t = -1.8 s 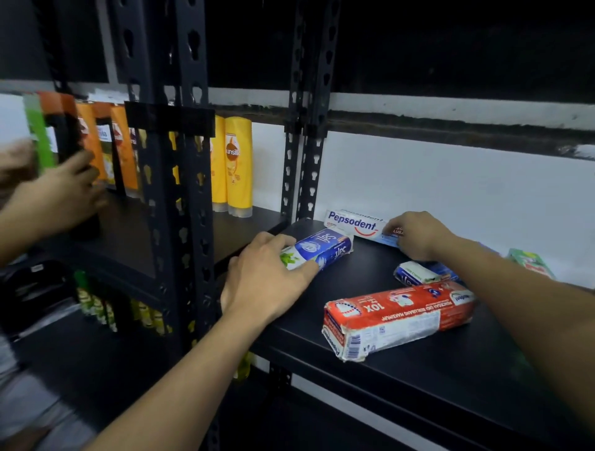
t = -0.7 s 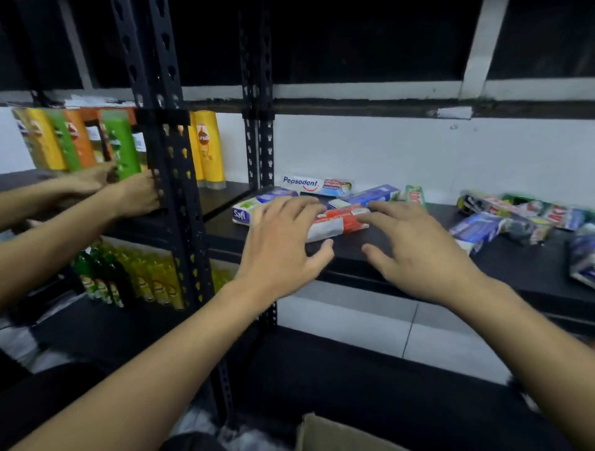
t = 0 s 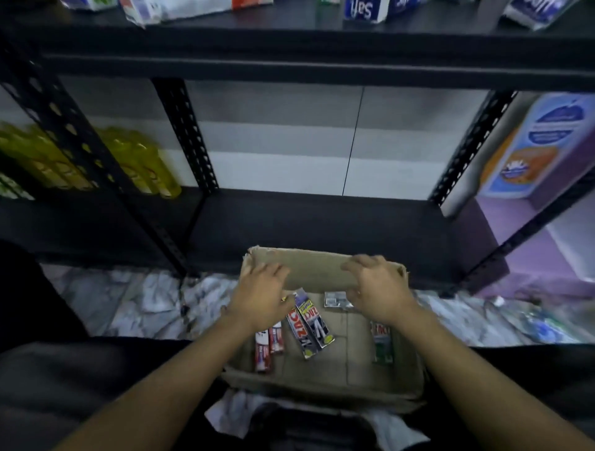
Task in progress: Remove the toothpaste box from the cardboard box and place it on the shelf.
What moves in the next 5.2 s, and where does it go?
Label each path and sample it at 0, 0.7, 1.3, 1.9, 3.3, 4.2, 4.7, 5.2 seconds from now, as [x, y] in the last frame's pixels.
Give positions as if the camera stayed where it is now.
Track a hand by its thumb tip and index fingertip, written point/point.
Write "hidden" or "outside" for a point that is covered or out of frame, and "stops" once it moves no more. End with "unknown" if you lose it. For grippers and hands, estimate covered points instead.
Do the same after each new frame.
black and silver Zact box: [300, 330] [300, 330] [292, 324] [283, 317] [266, 263] outside outside outside
black and silver Zact box: [313, 319] [313, 319] [313, 319] [309, 312] [302, 236] outside outside outside
left hand: [296, 294]/[289, 274] [313, 346]/[302, 326] [317, 345]/[289, 315] [288, 321]/[279, 320] [255, 262]/[261, 253] outside outside outside
right hand: [348, 289]/[342, 266] [342, 353]/[340, 339] [336, 351]/[333, 339] [312, 346]/[325, 329] [320, 236]/[311, 226] outside outside outside

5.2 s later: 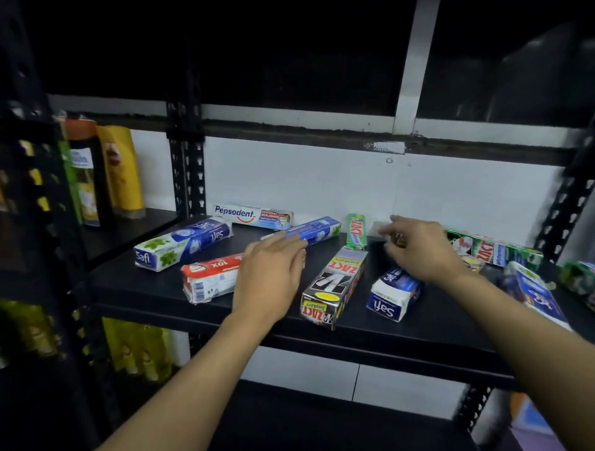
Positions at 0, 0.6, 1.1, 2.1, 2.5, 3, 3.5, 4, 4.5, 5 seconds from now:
green Zact box: [356, 232] [356, 232] [355, 234] [348, 241] stops
left hand: [300, 253]/[304, 244] [304, 257]/[303, 254] [295, 254]/[303, 253] [317, 301]/[314, 271] outside/[292, 445] outside outside outside outside outside
right hand: [391, 248]/[380, 234] [342, 244]/[348, 228] [356, 249]/[348, 249] [354, 326]/[349, 281] outside outside outside outside outside outside

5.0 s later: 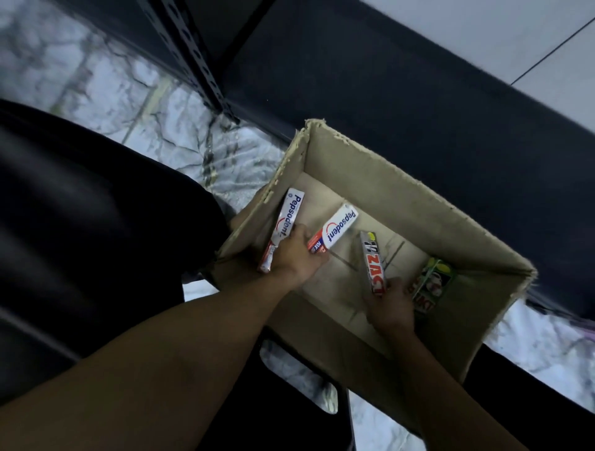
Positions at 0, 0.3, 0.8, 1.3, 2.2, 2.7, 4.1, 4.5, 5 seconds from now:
silver Zact Smokers box: [374, 265] [387, 263] [448, 219] hidden hidden hidden hidden hidden hidden
red and white Pepsodent box: [332, 230] [330, 234] [317, 215] hidden hidden hidden hidden hidden hidden
left hand: [327, 255]/[309, 241] [329, 232]/[323, 217] [309, 212]/[331, 178] unknown
right hand: [365, 293]/[382, 287] [386, 284]/[401, 278] [467, 266]/[500, 205] unknown

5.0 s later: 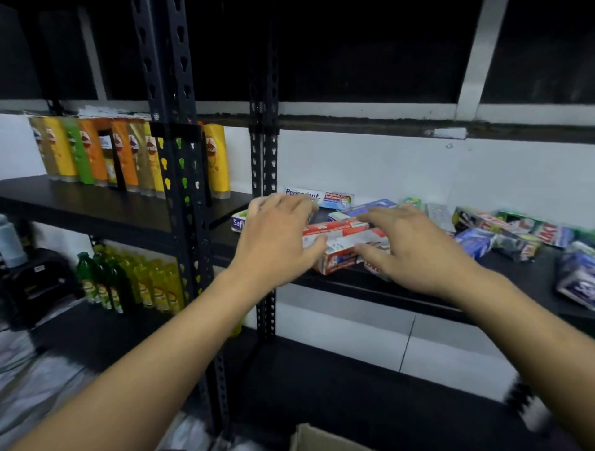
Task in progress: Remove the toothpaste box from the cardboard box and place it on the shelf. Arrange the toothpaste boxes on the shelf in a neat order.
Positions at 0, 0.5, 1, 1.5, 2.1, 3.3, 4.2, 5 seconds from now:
red and white Pepsodent box: outside outside outside outside outside outside [558, 361] [552, 272]
left hand: [325, 232]/[316, 208] [367, 397]/[358, 366] outside outside outside outside [492, 354]/[509, 330] [559, 287]/[536, 269]
right hand: [357, 244]/[357, 216] [405, 401]/[402, 363] outside outside outside outside outside outside

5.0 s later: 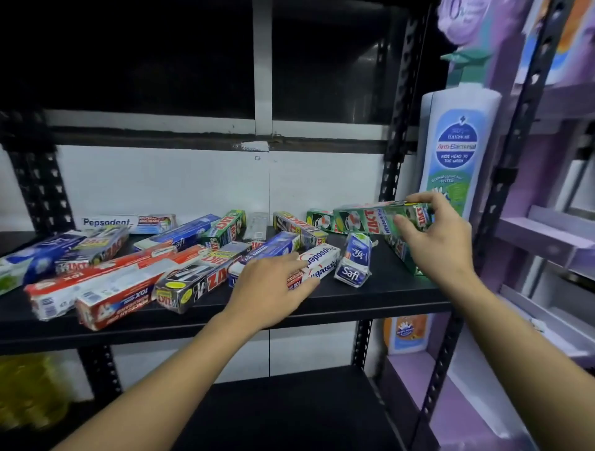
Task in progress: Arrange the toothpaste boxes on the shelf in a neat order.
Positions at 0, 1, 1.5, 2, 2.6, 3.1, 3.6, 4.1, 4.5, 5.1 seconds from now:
silver Zact Smokers box: [94, 248] [94, 248] [94, 248] [94, 248] [94, 248] [94, 248] [93, 253] [69, 257] [83, 261] [83, 258]
green Zact box: [383, 219] [406, 248] [406, 248] [406, 248] hidden hidden hidden hidden hidden hidden
left hand: [316, 278]/[308, 264] [307, 276]/[305, 261] [237, 287]/[238, 280] [205, 285]/[217, 260] [113, 290]/[130, 272] outside [17, 258]/[6, 249] outside/[9, 258] [2, 261]/[14, 261] [18, 265]/[18, 252]
right hand: [397, 215]/[408, 203] [357, 278]/[350, 261] [280, 294]/[278, 279] [257, 291]/[250, 272] [166, 302]/[178, 286] [133, 239]/[147, 245] [116, 241]/[76, 234] [68, 253]/[79, 247] [99, 261]/[79, 247] [96, 262]/[79, 239]

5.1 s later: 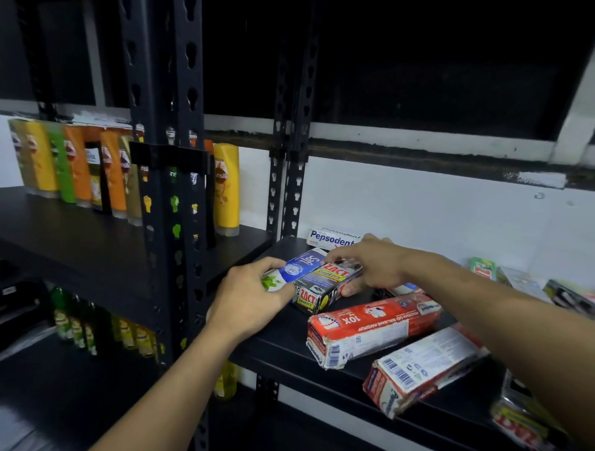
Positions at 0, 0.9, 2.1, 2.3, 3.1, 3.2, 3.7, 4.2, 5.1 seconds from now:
white and blue Pepsodent box: [337, 241] [337, 241] [337, 241] [337, 241] [350, 244] [350, 245] [345, 257] [341, 256] [329, 249]
blue Safi box with mint leaves: [295, 270] [384, 251] [542, 350] [542, 350] hidden hidden hidden hidden hidden
silver Zact Smokers box: [327, 282] [536, 245] hidden hidden hidden hidden hidden hidden hidden
left hand: [297, 285]/[287, 264] [384, 248]/[371, 230] [302, 280]/[285, 266] [290, 286]/[274, 266] [288, 285]/[274, 270] [286, 286]/[274, 271] [288, 289]/[274, 275] [288, 287]/[274, 273] [289, 282]/[273, 276]
right hand: [340, 291]/[325, 259] [557, 246]/[563, 235] [443, 273]/[441, 256] [406, 259]/[400, 244] [361, 264]/[369, 242] [362, 267]/[369, 242] [358, 255]/[361, 259] [358, 274]/[354, 260] [354, 264]/[367, 243]

